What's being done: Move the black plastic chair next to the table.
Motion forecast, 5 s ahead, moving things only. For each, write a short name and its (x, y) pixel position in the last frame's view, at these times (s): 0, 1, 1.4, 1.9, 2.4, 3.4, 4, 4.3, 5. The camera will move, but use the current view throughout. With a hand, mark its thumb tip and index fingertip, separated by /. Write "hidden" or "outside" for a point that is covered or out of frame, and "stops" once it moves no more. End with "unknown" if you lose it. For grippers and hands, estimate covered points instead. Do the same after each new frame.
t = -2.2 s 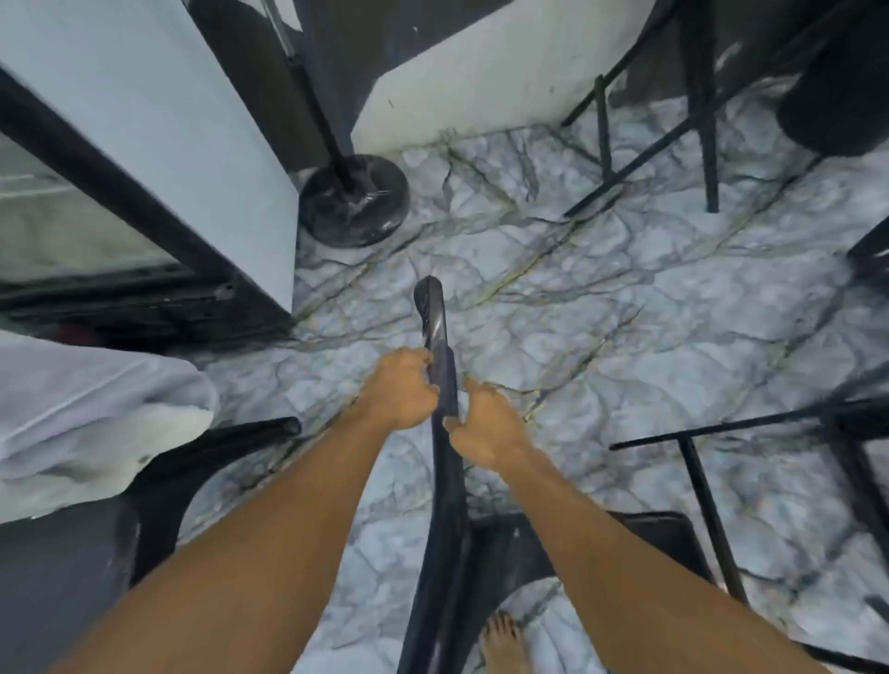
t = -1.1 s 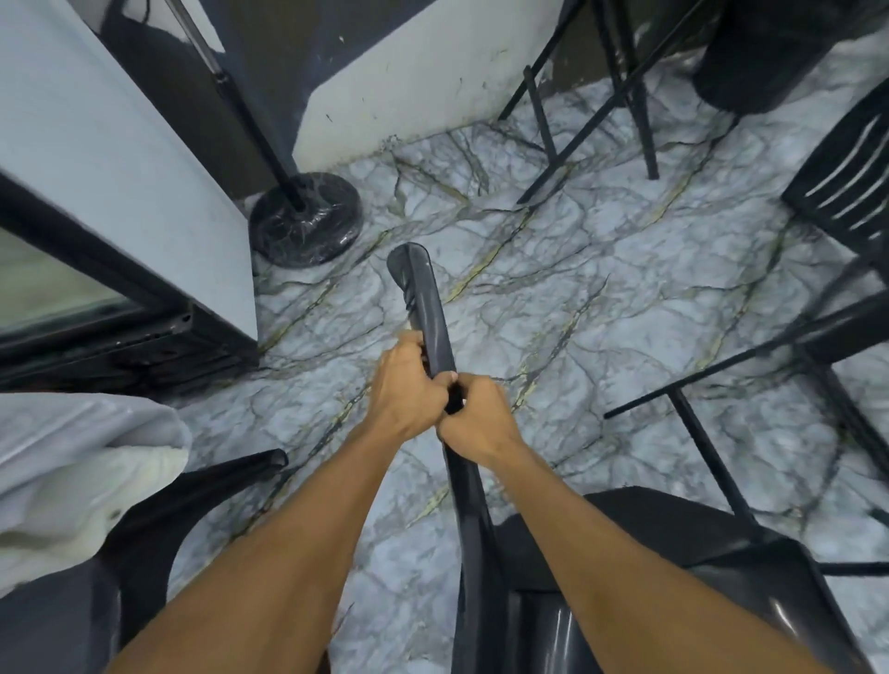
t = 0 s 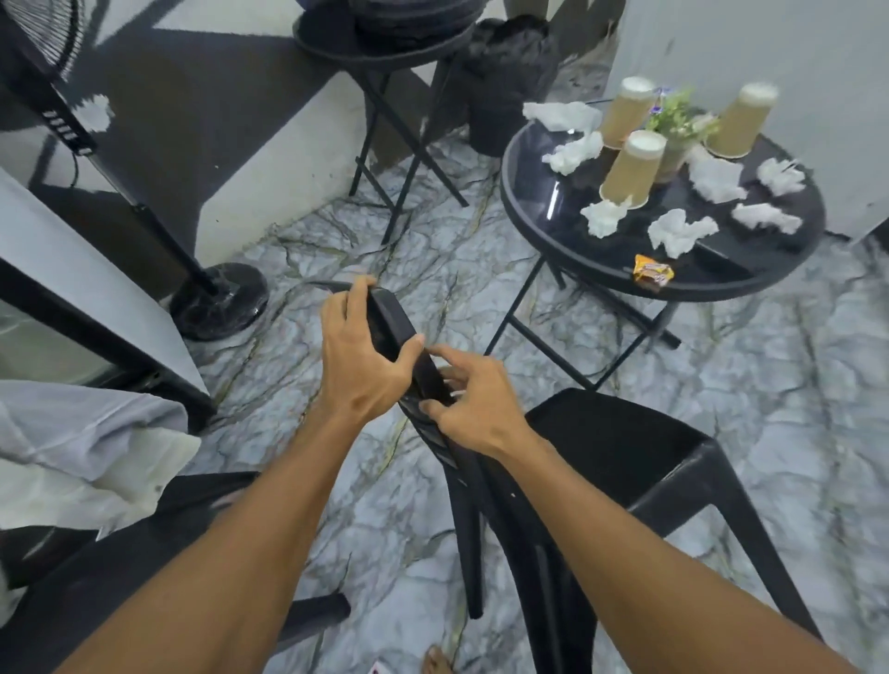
black plastic chair: (549, 479) (591, 648) outside outside outside outside outside outside (464, 619)
left hand: (420, 336)/(377, 285) (478, 463)/(425, 468) (487, 513)/(387, 461) (518, 588)/(424, 517) (514, 565)/(408, 514) outside outside outside (413, 532)/(363, 503)
right hand: (424, 402)/(420, 354) (456, 454)/(519, 548) (492, 518)/(503, 559) outside/(535, 649) (474, 645)/(542, 668) outside outside outside (371, 635)/outside

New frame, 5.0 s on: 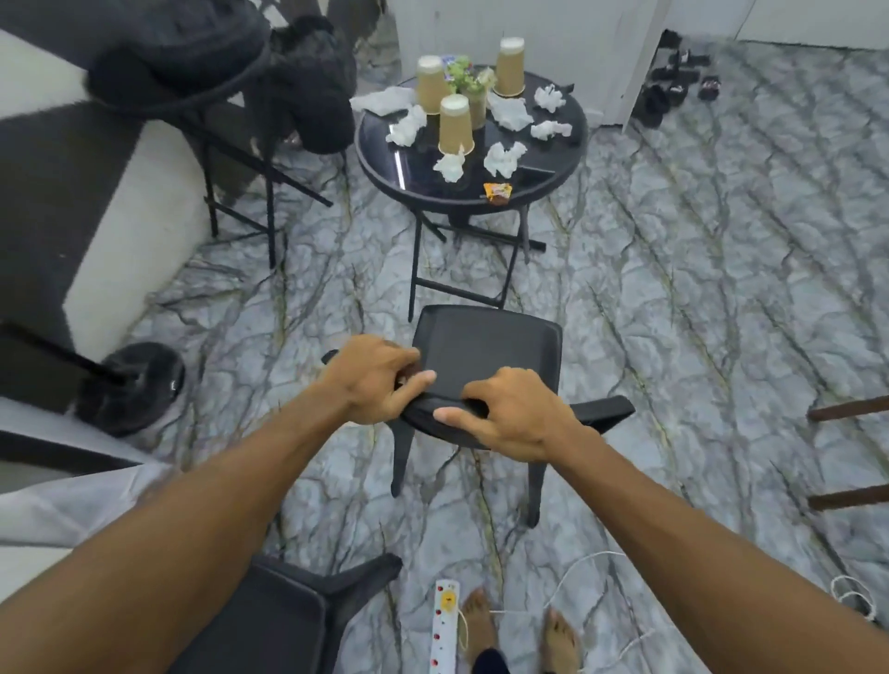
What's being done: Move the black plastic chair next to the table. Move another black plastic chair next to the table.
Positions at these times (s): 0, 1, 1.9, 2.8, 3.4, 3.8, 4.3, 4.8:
black plastic chair: (476, 393) (434, 408) (395, 366) (351, 354) (386, 335) (377, 362) stops
left hand: (431, 365)/(394, 378) (387, 443)/(352, 450) (338, 389)/(331, 383) (297, 320)/(307, 322) (369, 328)/(365, 328) (556, 254)/(549, 243) (680, 148)/(668, 140) (678, 26)/(665, 25)
right hand: (436, 404)/(487, 416) (408, 461)/(418, 441) (393, 393)/(360, 369) (324, 334)/(303, 311) (393, 332)/(382, 324) (595, 249)/(585, 255) (726, 128)/(713, 134) (711, 11)/(700, 19)

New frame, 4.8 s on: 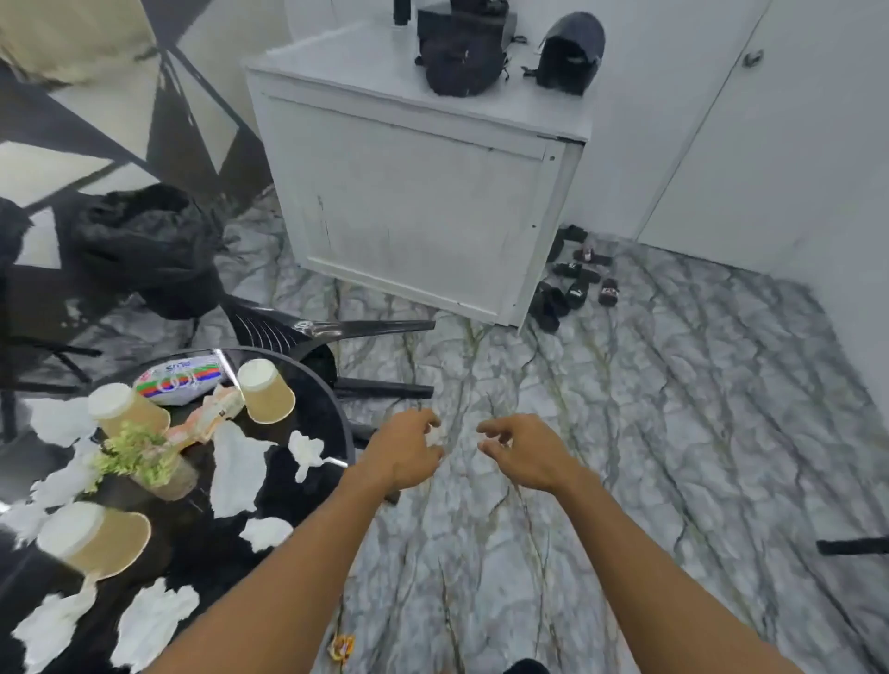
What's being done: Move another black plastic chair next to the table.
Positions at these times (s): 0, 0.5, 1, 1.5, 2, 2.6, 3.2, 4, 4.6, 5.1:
black plastic chair: (313, 354) (313, 354) (313, 354) (313, 354) (305, 360) (310, 371) (310, 353) (297, 317) (355, 276) (377, 273)
left hand: (444, 445)/(438, 421) (419, 299)/(412, 295) (378, 245)/(366, 249) (303, 250)/(297, 257) (260, 281)/(258, 289) (252, 301)/(252, 304) (263, 280)/(257, 278) (250, 237)/(245, 240) (299, 174)/(296, 174) (338, 170)/(340, 178)
right hand: (483, 442)/(480, 430) (443, 281)/(435, 283) (392, 229)/(386, 235) (301, 235)/(299, 244) (256, 276)/(257, 284) (241, 295)/(229, 299) (231, 270)/(215, 266) (223, 225)/(195, 215) (279, 170)/(281, 184) (321, 169)/(328, 171)

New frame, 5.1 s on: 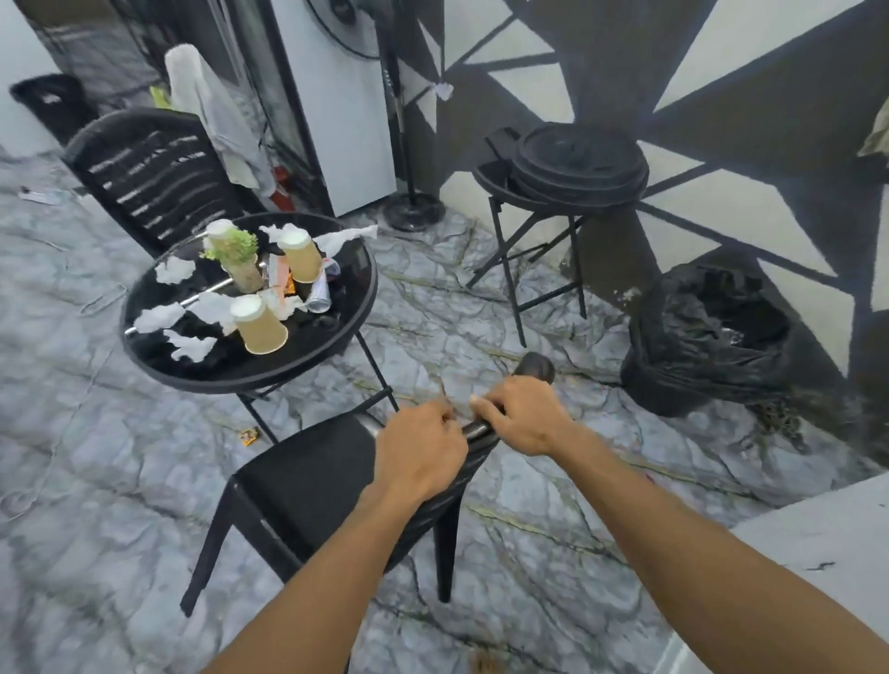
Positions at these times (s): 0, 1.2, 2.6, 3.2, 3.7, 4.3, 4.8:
black plastic chair: (361, 493) (366, 521) (356, 480) (357, 487) (355, 479) (365, 493) (389, 485)
left hand: (451, 413)/(458, 427) (437, 522)/(402, 570) (353, 503)/(343, 516) (379, 529)/(378, 533) (364, 503)/(344, 536) (379, 555)/(350, 584) (393, 533)/(367, 564)
right hand: (469, 390)/(507, 421) (423, 487)/(461, 470) (381, 481)/(428, 456) (403, 511)/(423, 491) (377, 496)/(405, 479) (397, 552)/(433, 518) (414, 514)/(454, 490)

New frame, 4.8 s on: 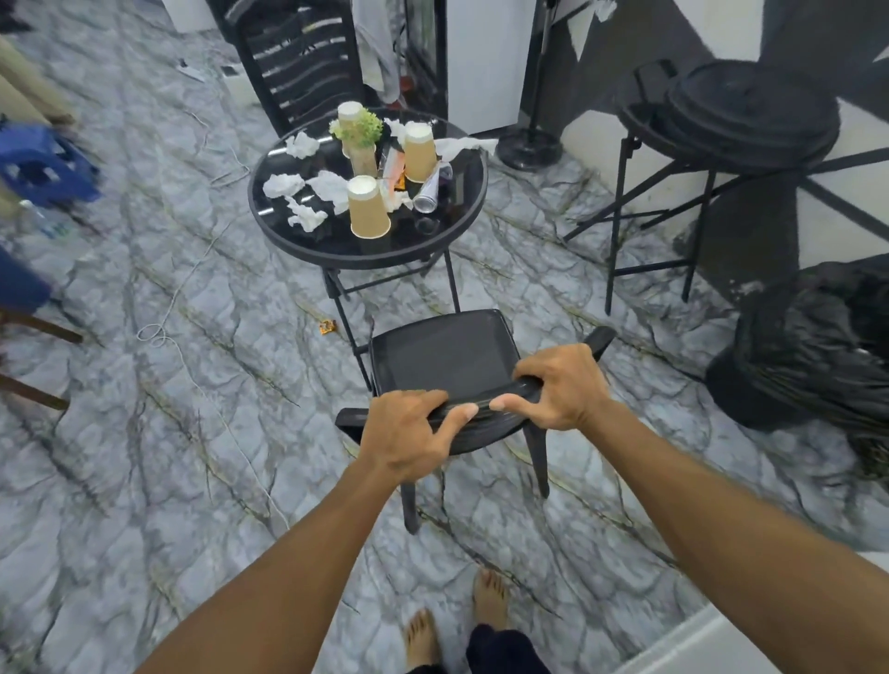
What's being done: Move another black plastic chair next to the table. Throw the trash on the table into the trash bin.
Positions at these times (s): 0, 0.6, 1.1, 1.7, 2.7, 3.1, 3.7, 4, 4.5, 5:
black plastic chair: (451, 389) (434, 381) (438, 401) stops
crushed drink can: (431, 189) (431, 189) (431, 189) (431, 189) (440, 170) (437, 179) (522, 123) (641, 112) outside outside
long white tissue: (464, 146) (464, 146) (464, 146) (464, 146) (452, 137) (458, 167) (546, 126) (669, 118) outside outside
left hand: (467, 401)/(434, 423) (448, 389)/(422, 402) (483, 324)/(468, 337) (525, 205)/(506, 201) (450, 153)/(437, 149) (441, 166)/(439, 164) (525, 115)/(527, 117) (641, 103)/(642, 109) outside outside
right hand: (492, 389)/(530, 388) (473, 383)/(512, 384) (519, 318)/(530, 330) (555, 186)/(545, 190) (467, 136)/(455, 138) (486, 155)/(478, 160) (560, 117)/(550, 121) (687, 116)/(674, 120) outside outside

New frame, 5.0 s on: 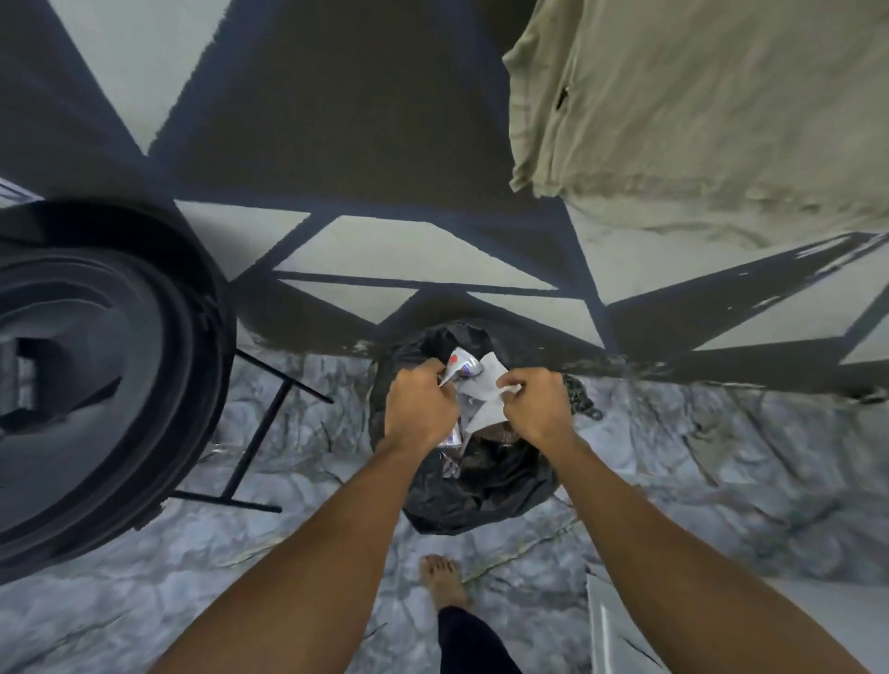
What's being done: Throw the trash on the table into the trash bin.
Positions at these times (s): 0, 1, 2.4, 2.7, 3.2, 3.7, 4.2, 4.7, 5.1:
long white tissue: (486, 393) (358, 512) (358, 512) (358, 512) (358, 512) (358, 512) hidden hidden hidden
orange and white wrapper: hidden hidden outside outside outside (24, 522) (430, 354) (463, 369) (445, 442)
brown paper cup: hidden hidden outside outside outside (176, 505) (475, 406) (488, 415) hidden
left hand: (445, 386)/(445, 384) outside outside outside outside (64, 579)/(73, 557) (415, 404)/(423, 399) (471, 399)/(455, 375) (418, 411)/(412, 384)
right hand: (511, 402)/(497, 388) (48, 636)/(42, 612) outside outside outside (131, 563)/(141, 470) (464, 419)/(488, 370) (506, 408)/(524, 359) (450, 407)/(452, 374)

